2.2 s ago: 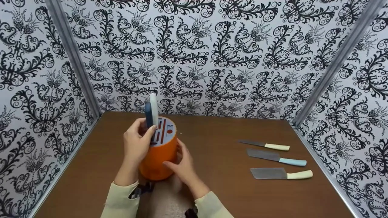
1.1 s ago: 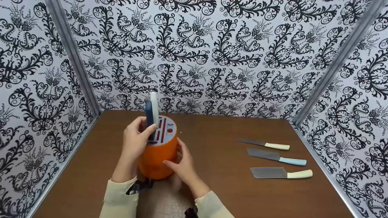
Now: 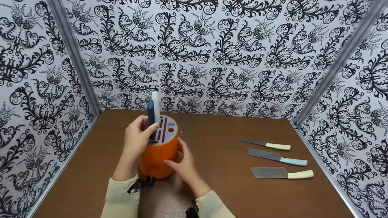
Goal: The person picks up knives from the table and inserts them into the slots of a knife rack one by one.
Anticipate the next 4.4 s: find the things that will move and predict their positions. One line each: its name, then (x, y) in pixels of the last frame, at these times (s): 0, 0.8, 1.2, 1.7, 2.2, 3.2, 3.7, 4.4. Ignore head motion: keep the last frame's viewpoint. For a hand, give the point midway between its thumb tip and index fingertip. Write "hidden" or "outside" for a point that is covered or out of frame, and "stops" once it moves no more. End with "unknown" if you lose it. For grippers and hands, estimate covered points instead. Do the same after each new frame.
left hand: (157, 124) (156, 124) (158, 124) (149, 120) (137, 116) (141, 124) (142, 125) (141, 128)

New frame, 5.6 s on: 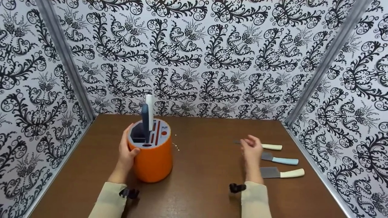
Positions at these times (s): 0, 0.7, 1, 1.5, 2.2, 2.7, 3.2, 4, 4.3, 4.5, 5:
cream-handled cleaver: (275, 173) (275, 173) (275, 173) (274, 173) (275, 175) (276, 176) (274, 171) (262, 173) (260, 170) (260, 171) (249, 165)
right hand: (246, 140) (294, 159) (296, 163) (292, 167) (296, 168) (298, 169) (289, 158) (270, 156) (267, 155) (266, 153) (259, 148)

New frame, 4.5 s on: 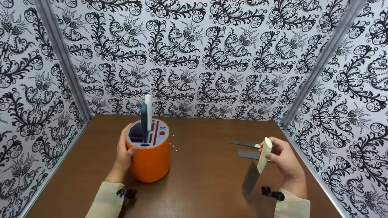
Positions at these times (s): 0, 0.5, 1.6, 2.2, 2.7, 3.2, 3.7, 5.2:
cream-handled cleaver: (257, 170) (247, 163) (226, 163) (202, 172) (197, 173) (197, 173) (198, 173) (159, 149)
left hand: (136, 135) (132, 132) (173, 152) (199, 171) (202, 171) (203, 173) (204, 174) (156, 147)
right hand: (263, 152) (256, 147) (230, 149) (203, 162) (196, 167) (197, 166) (198, 164) (176, 153)

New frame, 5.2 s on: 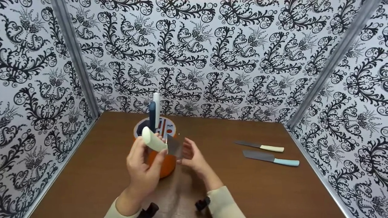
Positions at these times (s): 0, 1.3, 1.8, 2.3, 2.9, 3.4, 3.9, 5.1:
cream-handled cleaver: (167, 146) (157, 115) (156, 112) (155, 120) (165, 107) (168, 111) (167, 113) (167, 119)
left hand: (164, 144) (155, 115) (156, 114) (154, 117) (167, 104) (170, 107) (168, 110) (134, 124)
right hand: (183, 151) (169, 151) stops

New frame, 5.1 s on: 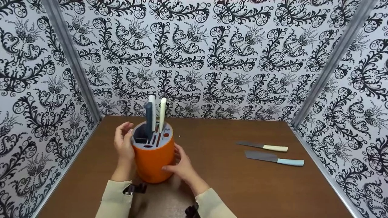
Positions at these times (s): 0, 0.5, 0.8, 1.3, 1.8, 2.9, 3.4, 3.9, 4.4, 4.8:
left hand: (131, 128) (138, 129) (138, 131) (140, 139) (145, 147) (149, 153) (149, 151) (151, 147) stops
right hand: (168, 155) (169, 156) (169, 156) (170, 156) (170, 157) (171, 157) (172, 158) (174, 156) (212, 145) (263, 148)

